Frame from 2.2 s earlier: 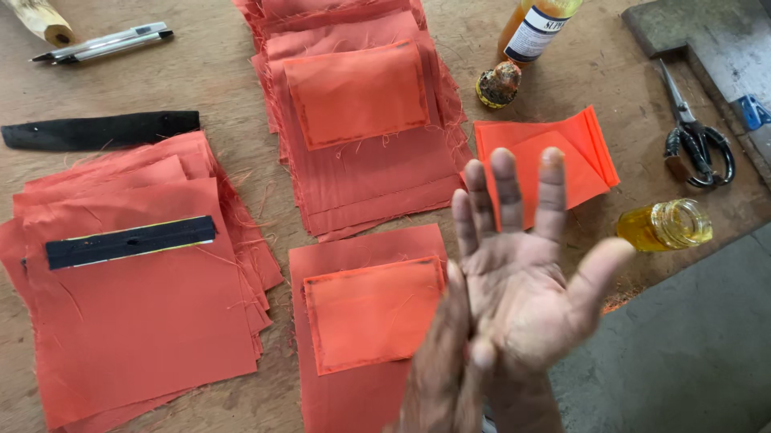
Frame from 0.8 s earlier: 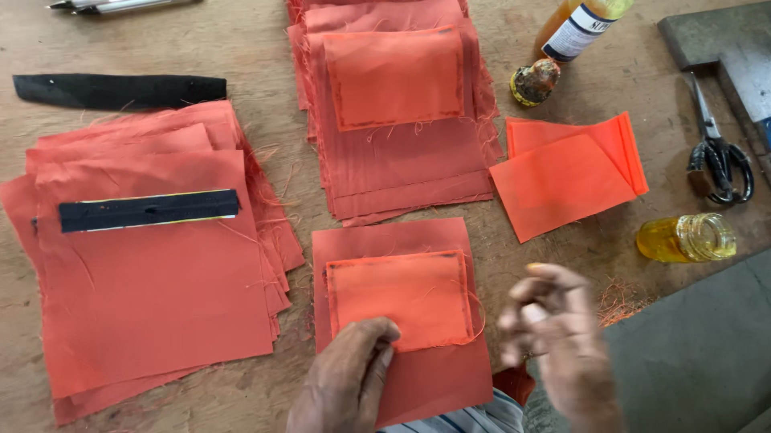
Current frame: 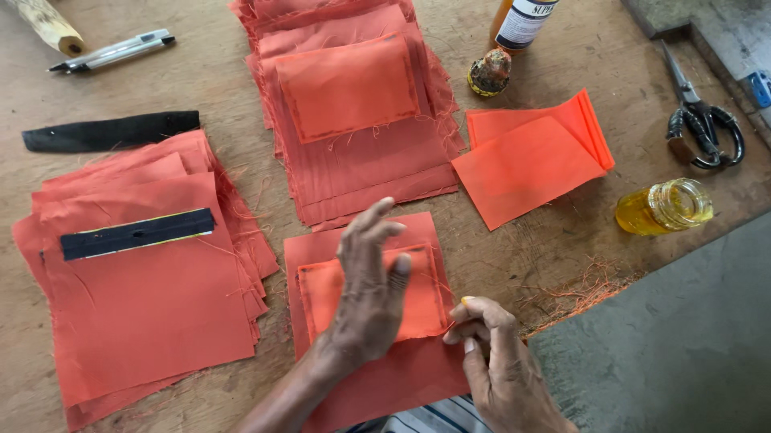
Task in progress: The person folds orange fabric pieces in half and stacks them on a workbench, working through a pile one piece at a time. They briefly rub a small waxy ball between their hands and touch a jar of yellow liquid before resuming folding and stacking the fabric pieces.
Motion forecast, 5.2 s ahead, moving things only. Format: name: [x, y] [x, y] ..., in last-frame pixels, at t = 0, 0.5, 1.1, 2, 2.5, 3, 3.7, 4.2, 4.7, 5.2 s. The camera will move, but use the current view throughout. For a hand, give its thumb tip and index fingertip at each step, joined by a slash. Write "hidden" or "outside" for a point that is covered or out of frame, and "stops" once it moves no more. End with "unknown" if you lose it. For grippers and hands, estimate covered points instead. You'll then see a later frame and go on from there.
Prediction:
left hand: [408, 260]/[405, 231] [359, 234]/[366, 216] [378, 341]/[382, 333] [361, 353]/[356, 305] [355, 336]/[352, 300] [304, 317]/[303, 283] [306, 343]/[291, 280] [290, 333]/[286, 282] [240, 269]/[189, 217] [286, 250]/[294, 213]
right hand: [469, 342]/[471, 305] [447, 332]/[445, 291] [427, 208]/[410, 196] [316, 139]/[291, 156] [224, 186]/[204, 190] [315, 250]/[321, 183] [372, 253]/[406, 181] [521, 217]/[500, 193] [400, 240]/[426, 189] [445, 189]/[461, 145]

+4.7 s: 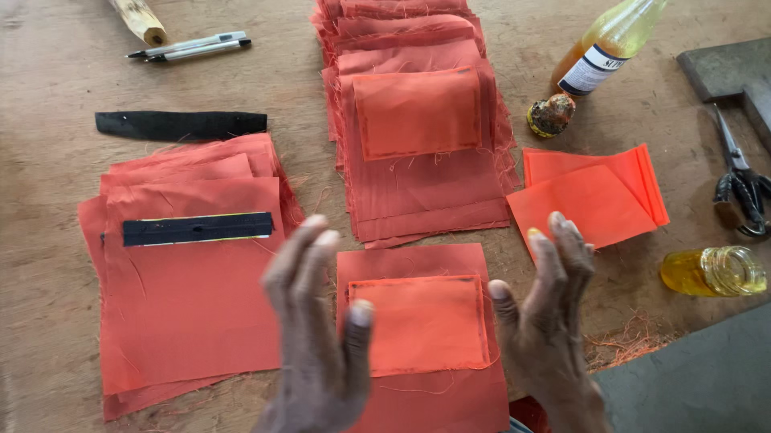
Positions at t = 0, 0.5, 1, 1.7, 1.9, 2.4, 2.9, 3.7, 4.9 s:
red fabric panel with orange pocket: [419, 344] [419, 344] [429, 340] [434, 149] [430, 141] [432, 107] [497, 127] [418, 125] [431, 126]
left hand: [361, 298]/[327, 243] [379, 276]/[384, 239] [432, 271]/[440, 233] [446, 46]/[451, 39] [436, 39]/[441, 31] [440, 14]/outside outside outside [357, 56]/[359, 36]
right hand: [496, 283]/[532, 238] [538, 236]/[554, 194] [518, 272]/[533, 218] [607, 282]/[637, 242] [601, 277]/[626, 242] [585, 276]/[603, 240] [599, 255]/[625, 215] [471, 70]/outside [377, 175]/[394, 106]

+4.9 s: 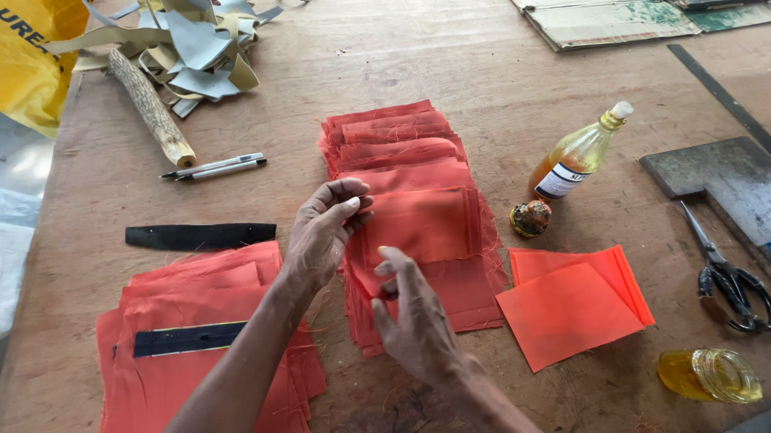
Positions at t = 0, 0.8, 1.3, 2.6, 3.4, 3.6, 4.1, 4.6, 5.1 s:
left hand: [354, 201]/[356, 185] [370, 299]/[348, 270] [370, 302]/[359, 275] [368, 288]/[377, 302] [445, 336]/[484, 381] [455, 349]/[495, 389] [450, 370]/[516, 402] [460, 389]/[515, 416] [434, 365]/[494, 385]
right hand: [371, 302]/[384, 246] [460, 396]/[475, 348] [487, 384]/[493, 337] [479, 271]/[448, 254] outside/[566, 347] outside/[548, 364] outside/[531, 418] outside/[493, 389] outside/[468, 392]

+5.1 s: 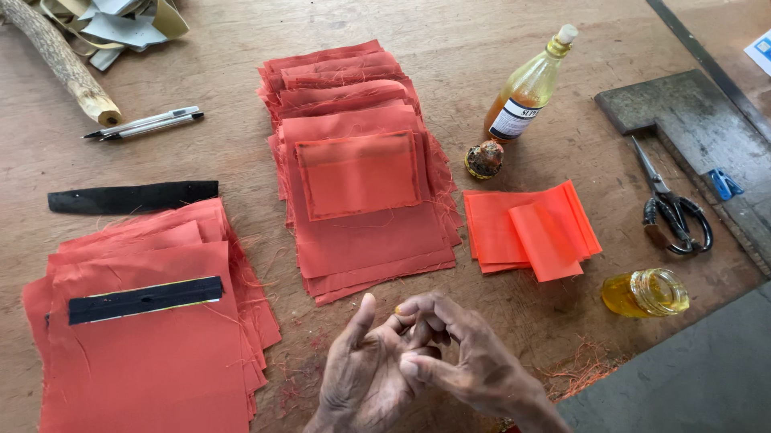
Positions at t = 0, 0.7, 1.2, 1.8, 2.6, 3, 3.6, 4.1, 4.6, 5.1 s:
small waxy ball with yellow base: [483, 160] [483, 160] [483, 160] [483, 160] [483, 160] [483, 160] [483, 160] [481, 208] [423, 335] [425, 386]
left hand: [366, 295]/[425, 308] [352, 298]/[402, 313] [354, 303]/[418, 317] [352, 296]/[403, 315] [350, 296]/[404, 306] [367, 302]/[415, 314] [307, 287]/[386, 267] [283, 276]/[353, 251] [308, 296]/[374, 259] [299, 306]/[366, 259]
right hand: [403, 365]/[401, 319] [398, 360]/[387, 314] [415, 352]/[392, 315] [418, 352]/[379, 312] [415, 371]/[399, 304] [391, 338]/[403, 293] [492, 220]/[537, 167] [460, 215]/[474, 166] [406, 344]/[442, 293] [414, 387]/[439, 340]

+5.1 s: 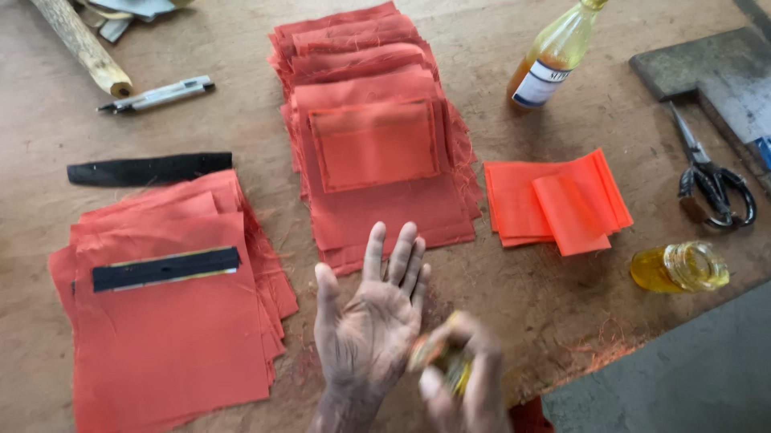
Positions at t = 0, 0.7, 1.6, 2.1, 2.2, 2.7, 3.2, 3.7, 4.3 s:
small waxy ball with yellow base: [442, 358] [446, 338] [458, 341] [517, 294] [482, 341] [431, 303] [500, 346] [498, 353] [498, 359]
left hand: [315, 271]/[384, 225] [305, 244]/[379, 196] [336, 268]/[424, 243] [355, 295]/[442, 276] [360, 297]/[443, 277] [407, 291]/[432, 279] [518, 354]/[500, 336] [516, 364]/[496, 338] [513, 378]/[494, 353]
right hand: [434, 356]/[462, 309] [440, 341]/[462, 285] [452, 326]/[486, 288] [503, 310]/[534, 272] [481, 346]/[510, 310] [602, 321]/[504, 244] [591, 275]/[509, 238] [641, 287]/[572, 229] [572, 277]/[517, 235]

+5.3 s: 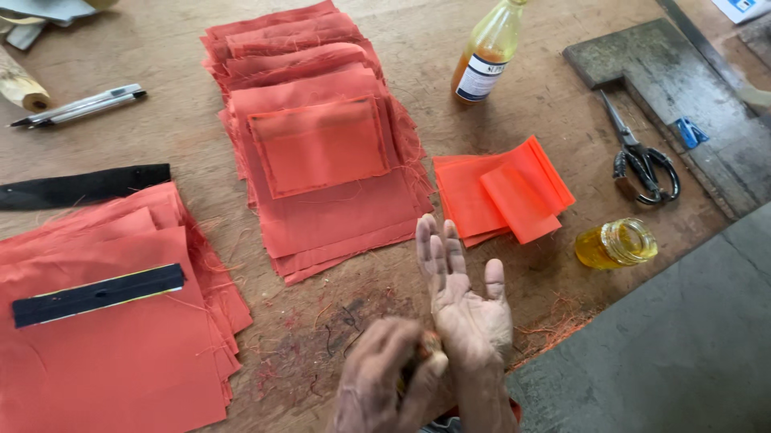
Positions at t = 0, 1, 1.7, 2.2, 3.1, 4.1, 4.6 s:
small waxy ball with yellow base: [422, 351] [446, 316] [455, 288] [449, 297] [437, 332] [442, 363] [451, 364]
left hand: [430, 338]/[420, 323] [459, 329]/[447, 305] [457, 304]/[439, 268] [459, 323]/[451, 290] [448, 350]/[442, 320] [451, 376]/[439, 345] [463, 378]/[447, 344]
right hand: [496, 258]/[454, 221] [521, 251]/[481, 212] [531, 242]/[492, 197] [535, 240]/[496, 196] [538, 265]/[465, 208] [474, 264]/[412, 229] [499, 267]/[434, 226]

